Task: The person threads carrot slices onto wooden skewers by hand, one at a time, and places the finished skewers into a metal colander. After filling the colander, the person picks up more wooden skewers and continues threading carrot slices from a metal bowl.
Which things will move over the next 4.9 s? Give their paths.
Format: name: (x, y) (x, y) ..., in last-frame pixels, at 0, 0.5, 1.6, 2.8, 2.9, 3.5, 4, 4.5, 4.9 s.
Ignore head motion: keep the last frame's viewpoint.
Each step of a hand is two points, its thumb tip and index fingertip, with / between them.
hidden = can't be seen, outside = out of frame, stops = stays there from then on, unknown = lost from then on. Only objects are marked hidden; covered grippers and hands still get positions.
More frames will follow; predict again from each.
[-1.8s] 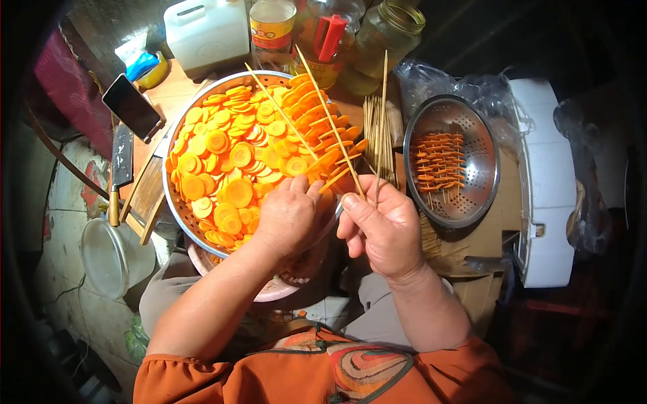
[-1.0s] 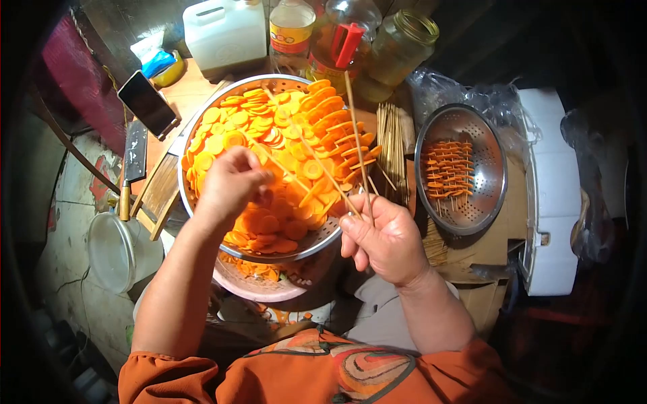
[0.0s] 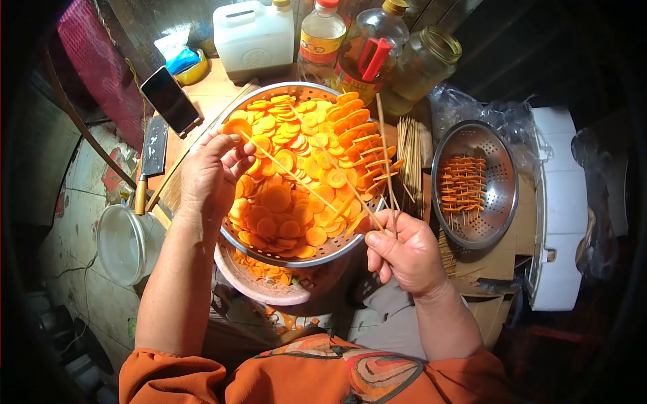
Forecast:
bunch of wooden skewers with carrot slices: (346, 180) (369, 161) (341, 178) (345, 171) (348, 172) (362, 160) (362, 162) (339, 177) (334, 179)
round carrot slice: (238, 130) (356, 189) (331, 216) (329, 200) (329, 198) (351, 187) (350, 190) (332, 211) (328, 214)
round carrot slice: hidden hidden (236, 125) (316, 186) (312, 185) (337, 174) (335, 174) (314, 199) (311, 202)
round carrot slice: hidden hidden hidden hidden hidden hidden hidden (245, 130) (231, 128)
left hand: (234, 138)/(230, 131) (299, 275)/(307, 273) (231, 135)/(228, 132) (311, 200)/(308, 185) (308, 198)/(306, 181) (314, 230)/(310, 218) (331, 229)/(327, 220) (241, 137)/(237, 132) (228, 135)/(227, 132)
right hand: (372, 232)/(364, 232) (388, 219)/(374, 217) (366, 233)/(355, 232) (356, 226)/(348, 225) (357, 225)/(348, 223) (379, 217)/(366, 210) (377, 218)/(367, 214) (361, 235)/(354, 235) (358, 236)/(349, 235)

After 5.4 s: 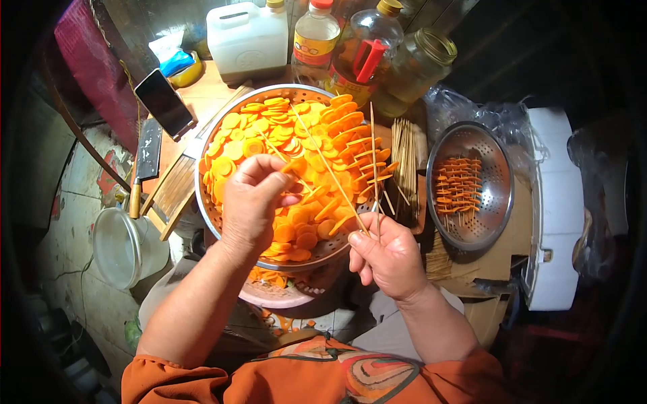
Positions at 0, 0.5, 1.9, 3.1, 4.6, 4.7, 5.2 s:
bunch of wooden skewers with carrot slices: (340, 177) (357, 163) (329, 182) (363, 160) (327, 177) (328, 177) (333, 170)
round carrot slice: (328, 209) (349, 192) (321, 217) (355, 191) (319, 211) (320, 211) (326, 205)
round carrot slice: (313, 194) (336, 178) (304, 205) (342, 177) (302, 198) (303, 198) (312, 190)
round carrot slice: (293, 168) (321, 168) (288, 195) (328, 165) (289, 187) (290, 187) (297, 179)
round carrot slice: hidden hidden (226, 130) (318, 147) (278, 171) (279, 171) (287, 162)
left hand: (285, 173)/(284, 167) (298, 176)/(297, 166) (220, 137)/(219, 136) (316, 201)/(311, 198) (255, 165)/(252, 158) (256, 165)/(254, 158) (247, 178)/(249, 175)
right hand: (355, 234)/(346, 230) (374, 222)/(364, 222) (352, 239)/(342, 239) (381, 222)/(367, 217) (347, 239)/(338, 232) (348, 238)/(339, 232) (358, 231)/(346, 228)

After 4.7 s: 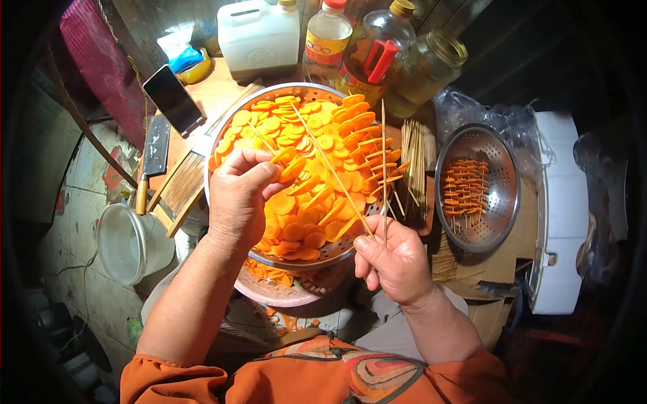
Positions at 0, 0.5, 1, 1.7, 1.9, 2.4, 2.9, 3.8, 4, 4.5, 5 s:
bunch of wooden skewers with carrot slices: (342, 177) (347, 169) (340, 176) (353, 174) (358, 173) (337, 186) (339, 186) (371, 164) (371, 166) (371, 174) (341, 183)
round carrot slice: (333, 210) (339, 204) (332, 207) (344, 208) (347, 208) (332, 219) (335, 218) (362, 195) (361, 197) (360, 208) (338, 219)
round carrot slice: (316, 197) (325, 189) (317, 193) (330, 192) (335, 192) (314, 206) (317, 206) (350, 180) (347, 183) (346, 191) (322, 205)
round carrot slice: (303, 186) (311, 178) (302, 184) (315, 182) (320, 181) (299, 196) (301, 197) (335, 169) (334, 171) (331, 181) (307, 195)
round carrot slice: (292, 170) (301, 161) (291, 167) (304, 164) (308, 164) (285, 179) (288, 181) (326, 151) (324, 153) (320, 164) (294, 178)
round carrot slice: (283, 157) (291, 149) (281, 155) (294, 152) (299, 152) (273, 170) (276, 171) (317, 138) (315, 140) (309, 151) (282, 166)
round carrot slice: hidden hidden hidden hidden hidden (235, 130) (235, 130) (307, 124) (305, 127) (298, 138) (268, 155)
left hand: (269, 163)/(267, 156) (259, 176)/(260, 173) (251, 221)/(244, 211) (321, 249)/(312, 237) (316, 232)/(310, 225) (231, 137)/(228, 131) (230, 137)/(224, 131) (273, 159)/(275, 152) (328, 226)/(326, 216) (314, 188)/(313, 182) (234, 133)/(230, 128)
right hand: (360, 238)/(351, 232) (370, 231)/(358, 228) (363, 234)/(351, 231) (375, 234)/(364, 231) (379, 234)/(369, 234) (363, 245)/(353, 242) (365, 244)/(356, 242) (390, 225)/(376, 225) (389, 226)/(377, 224) (389, 235)/(379, 234) (372, 241)/(358, 239)

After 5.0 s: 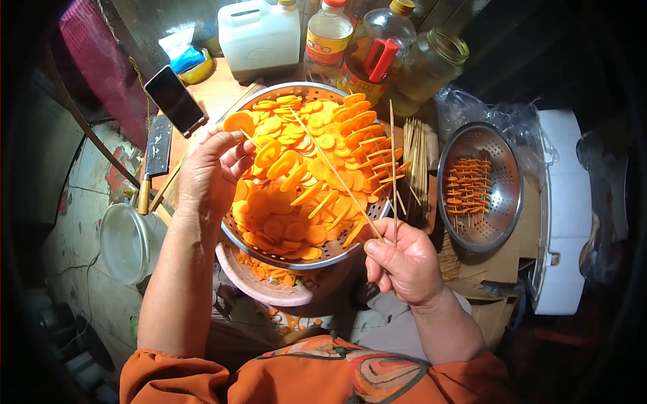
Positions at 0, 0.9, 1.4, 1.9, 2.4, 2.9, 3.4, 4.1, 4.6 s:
bunch of wooden skewers with carrot slices: (342, 182) (349, 178) (392, 153) (401, 157) (399, 160) (360, 175) (343, 176) (342, 177) (350, 174)
round carrot slice: (339, 218) (342, 215) (390, 188) (393, 192) (388, 194) (357, 213) (340, 217) stops
round carrot slice: (322, 204) (327, 200) (377, 172) (380, 175) (375, 176) (340, 199) (324, 204) (321, 200) (327, 197)
round carrot slice: (307, 194) (313, 189) (363, 158) (367, 162) (362, 165) (324, 190) (307, 194) (306, 189) (311, 183)
round carrot slice: (294, 177) (302, 172) (355, 140) (358, 144) (353, 146) (311, 173) (295, 177) (294, 174) (299, 168)
round carrot slice: (282, 166) (291, 160) (347, 127) (349, 129) (344, 132) (300, 163) (281, 167) (283, 163) (290, 152)
round carrot slice: (268, 155) (278, 147) (337, 112) (339, 115) (335, 117) (287, 149) (268, 154) (271, 150) (282, 138)
round carrot slice: (240, 124) (269, 136) (330, 104) (333, 107) (329, 110) (278, 141) (259, 145) (263, 140) (274, 127)
round carrot slice: hidden hidden hidden hidden hidden (260, 125) (241, 127) (254, 133) (263, 121)
left hand: (235, 132)/(231, 128) (257, 142)/(255, 137) (343, 183)/(339, 174) (319, 216)/(312, 206) (349, 209)/(345, 199) (255, 130)/(250, 123) (235, 132)/(235, 129) (242, 135)/(245, 131) (265, 149)/(262, 141)
right hand: (373, 240)/(359, 238) (373, 241)/(363, 237) (416, 218)/(404, 220) (419, 222)/(407, 220) (417, 224)/(405, 222) (389, 237)/(377, 235) (373, 238)/(362, 234) stops

